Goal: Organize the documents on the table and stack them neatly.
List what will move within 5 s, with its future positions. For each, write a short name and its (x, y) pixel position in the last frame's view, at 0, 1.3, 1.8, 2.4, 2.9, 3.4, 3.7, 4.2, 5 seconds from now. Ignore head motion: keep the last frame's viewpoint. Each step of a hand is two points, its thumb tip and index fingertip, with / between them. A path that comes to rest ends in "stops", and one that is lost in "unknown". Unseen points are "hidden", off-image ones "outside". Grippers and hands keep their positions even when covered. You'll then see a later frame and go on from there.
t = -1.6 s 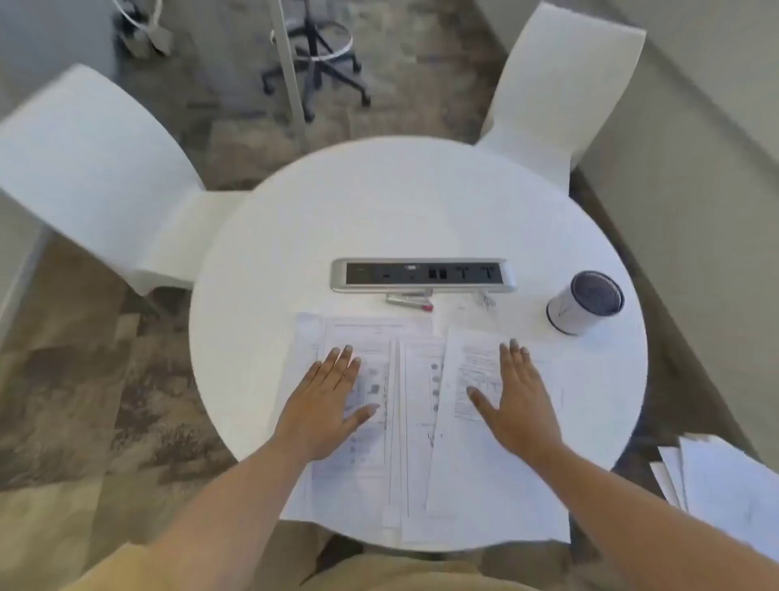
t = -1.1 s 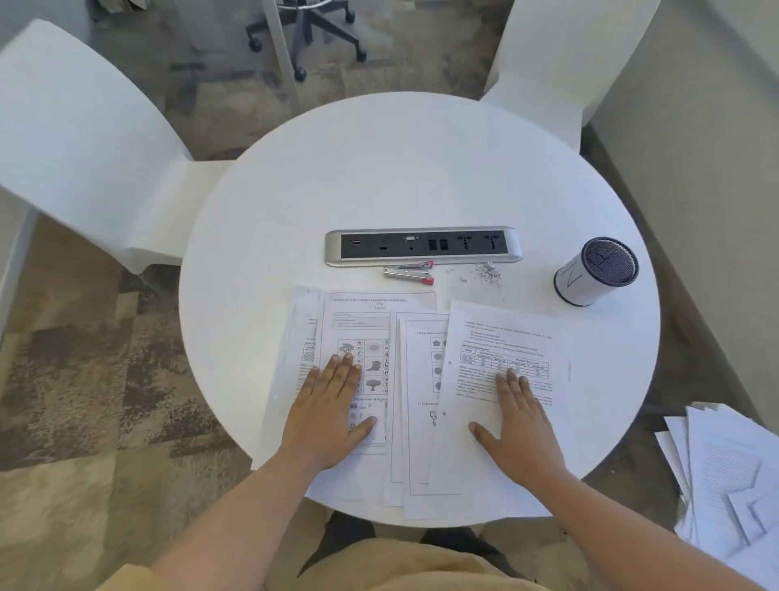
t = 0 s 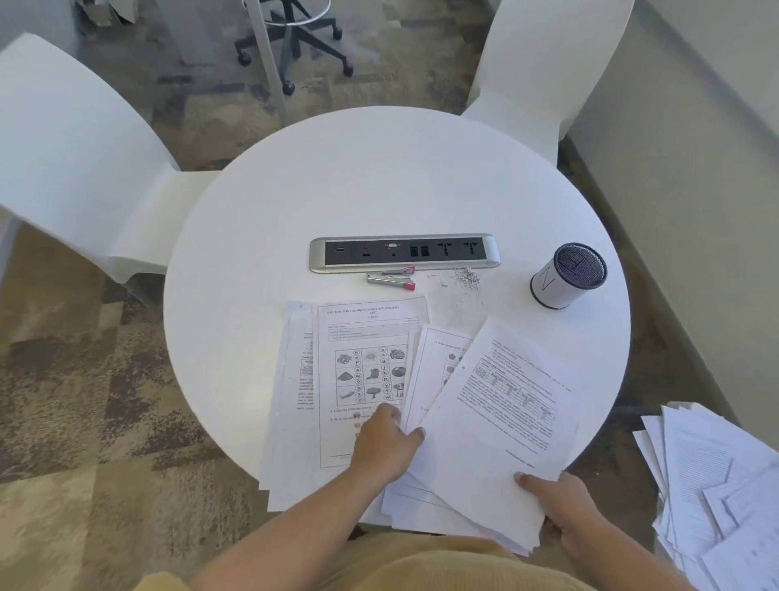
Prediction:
stack of printed documents: (487, 429) (447, 412) (460, 396) (446, 383) (452, 386) (438, 406) (440, 407) (487, 384) (452, 406)
left hand: (421, 426)/(399, 413) (390, 398)/(397, 391) (361, 387)/(364, 392) (370, 379)/(367, 372) (371, 380)/(371, 377) (364, 399)/(370, 395) (355, 383)/(366, 382) (353, 383)/(366, 377) (346, 369)/(354, 378)
right hand: (519, 484)/(524, 477) (499, 450)/(496, 451) (548, 419)/(540, 424) (519, 395)/(513, 389) (491, 404)/(496, 387) (486, 409)/(486, 395) (488, 408)/(492, 403) (526, 394)/(519, 377) (495, 400)/(490, 392)

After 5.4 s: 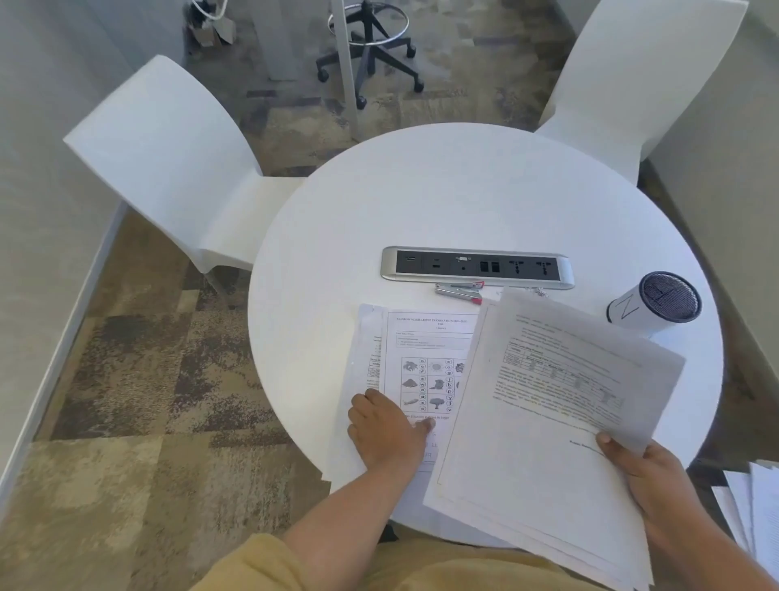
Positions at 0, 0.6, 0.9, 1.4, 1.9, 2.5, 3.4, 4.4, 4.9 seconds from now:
stack of printed documents: (554, 426) (593, 428) (578, 418) (522, 427) (519, 442) (547, 415) (572, 413) (489, 367) (514, 323)
worksheet with picture grid: (428, 390) (451, 402) (446, 399) hidden hidden hidden hidden hidden hidden
printed text sheet with table: (359, 384) (359, 384) (359, 384) (359, 384) (359, 384) (405, 407) (396, 403) hidden hidden
left hand: (433, 414)/(375, 398) (405, 399)/(407, 390) (409, 402)/(415, 394) (449, 403)/(460, 399) (450, 402)/(443, 386) (395, 409)/(347, 394) (353, 380)/(348, 406) (409, 326)/(415, 314) (454, 342)/(453, 317)
right hand: (598, 434)/(592, 429) (629, 446)/(628, 435) (615, 428)/(607, 413) (581, 420)/(571, 409) (569, 442)/(564, 422) (594, 436)/(590, 424) (627, 432)/(622, 421) (570, 375)/(547, 372) (558, 355)/(561, 333)

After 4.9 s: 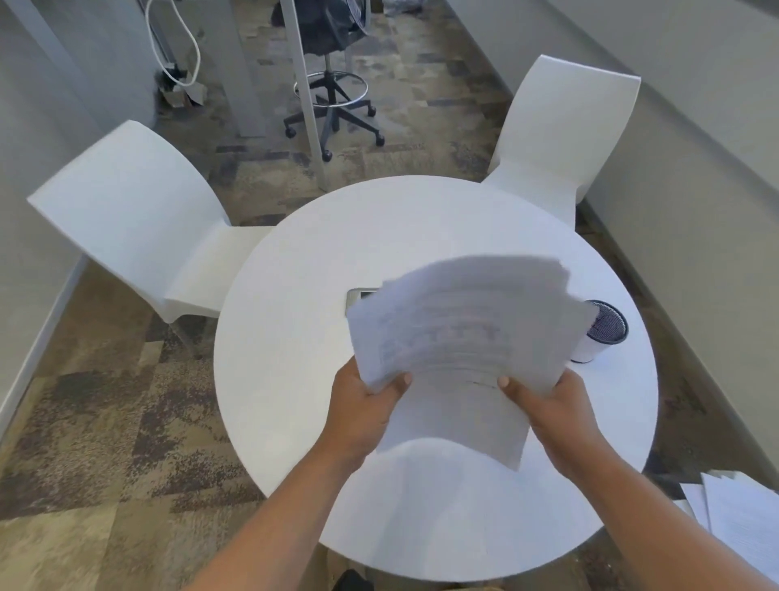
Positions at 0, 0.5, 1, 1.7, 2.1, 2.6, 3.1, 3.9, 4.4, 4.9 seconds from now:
stack of printed documents: (460, 353) (458, 377) (457, 382) (456, 388) (453, 362) (440, 396) (435, 397) (412, 397) (368, 426) (386, 414)
left hand: (409, 374)/(406, 351) (412, 347)/(425, 337) (427, 358)/(423, 344) (392, 350)/(316, 286) (380, 392)/(364, 406) (371, 404)/(378, 389) (363, 389)/(369, 382) (338, 400)/(345, 394) (310, 387)/(316, 394) (379, 336)/(370, 329)
right hand: (501, 379)/(501, 359) (502, 380)/(499, 372) (495, 392)/(493, 357) (524, 366)/(522, 365) (515, 398)/(515, 386) (508, 411)/(499, 392) (522, 389)/(516, 380) (487, 407)/(483, 398) (471, 370)/(459, 367) (468, 356)/(459, 354)

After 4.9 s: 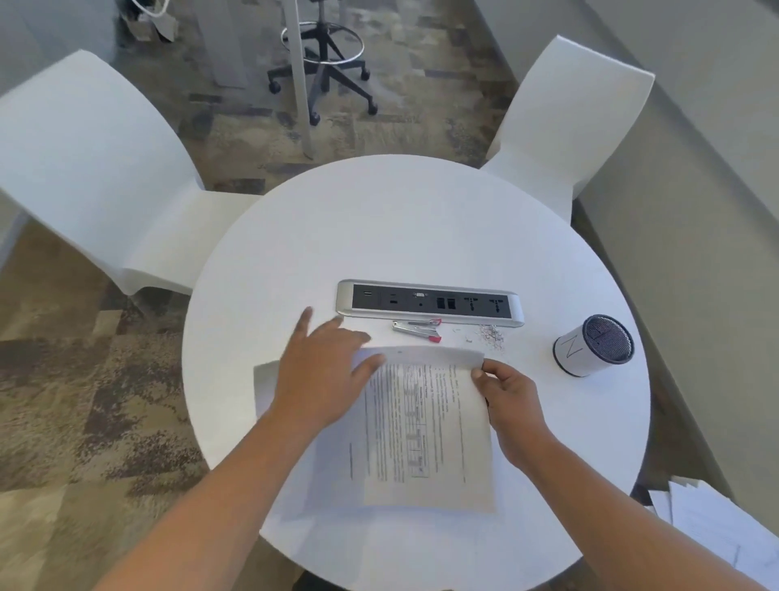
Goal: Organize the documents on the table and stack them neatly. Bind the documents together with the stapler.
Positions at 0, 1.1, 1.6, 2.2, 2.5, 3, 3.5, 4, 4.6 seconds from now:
stack of printed documents: (383, 433) (355, 447) (349, 441) (365, 459) (369, 471) (363, 477) (343, 467) (349, 444) (313, 416)
silver and pink stapler: (417, 329) (417, 325) (445, 331) (452, 351) (445, 360) (442, 366) (424, 332) (412, 328) (431, 330)
left hand: (383, 349)/(369, 335) (362, 347)/(368, 357) (366, 338)/(375, 342) (392, 344)/(394, 357) (396, 349)/(400, 360) (387, 355)/(392, 365) (354, 357)/(362, 371) (343, 362)/(350, 380) (391, 370)/(393, 362)
right hand: (475, 371)/(465, 368) (431, 336)/(429, 319) (433, 329)/(430, 316) (435, 364)/(429, 341) (428, 369)/(425, 358) (423, 381)/(422, 362) (437, 341)/(433, 321) (428, 340)/(428, 317) (460, 344)/(445, 370)

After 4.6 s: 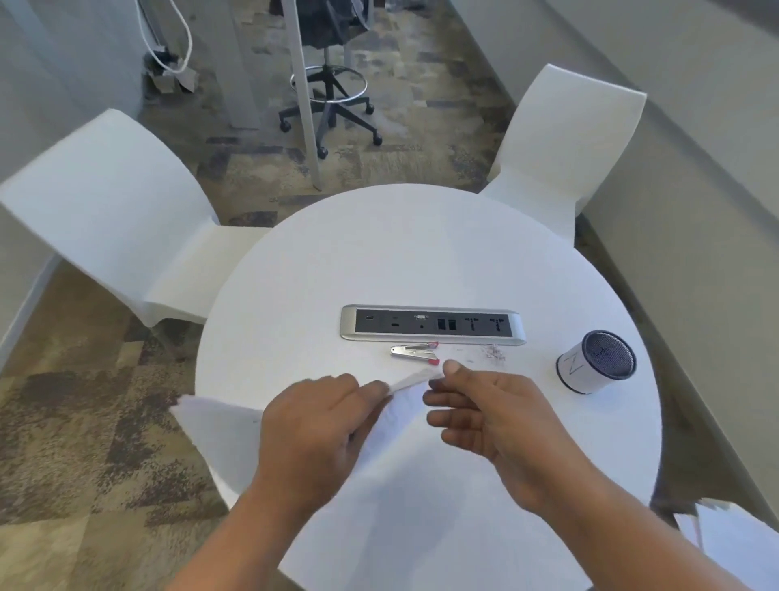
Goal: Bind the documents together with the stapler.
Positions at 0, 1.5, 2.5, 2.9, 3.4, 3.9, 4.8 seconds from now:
stack of printed documents: (304, 439) (508, 353) (488, 334) (481, 340) (477, 336) (436, 405) (329, 447)
left hand: (380, 393)/(381, 385) (436, 380)/(495, 357) (432, 371)/(480, 359) (425, 378)/(464, 379) (427, 380)/(459, 366) (382, 344)/(394, 323) (267, 441)/(273, 423)
right hand: (442, 367)/(429, 392) (568, 428)/(520, 422) (558, 410)/(502, 407) (551, 413)/(497, 412) (537, 411)/(491, 412) (593, 373)/(590, 315) (387, 460)/(377, 444)

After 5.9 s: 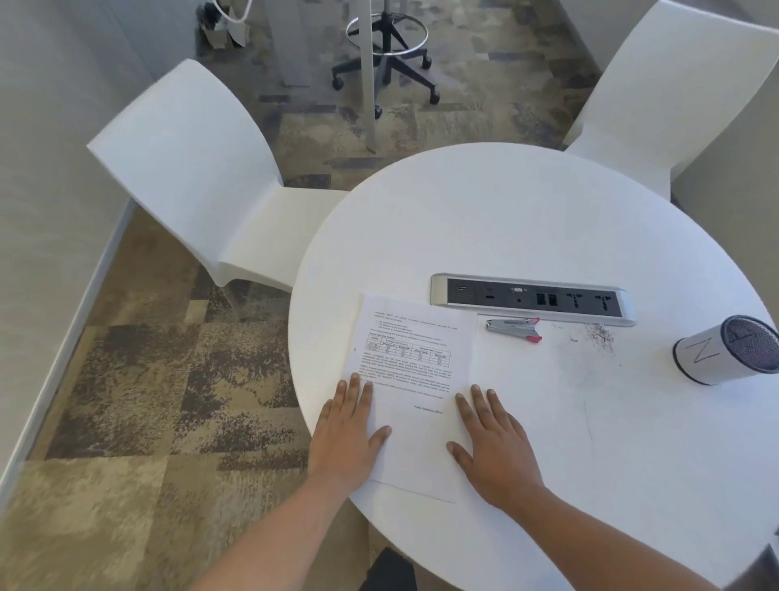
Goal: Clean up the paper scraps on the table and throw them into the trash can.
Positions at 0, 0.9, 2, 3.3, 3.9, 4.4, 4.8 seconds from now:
small paper scraps: (599, 336) (599, 336) (595, 336) (700, 323) hidden hidden hidden
left hand: (387, 420)/(363, 376) (505, 371)/(468, 340) stops
right hand: (451, 435)/(464, 386) (610, 354)/(615, 333) (611, 334)/(599, 335) (725, 328)/(692, 317) (662, 334)/(649, 319) (611, 363)/(589, 336) (567, 336)/(558, 332)

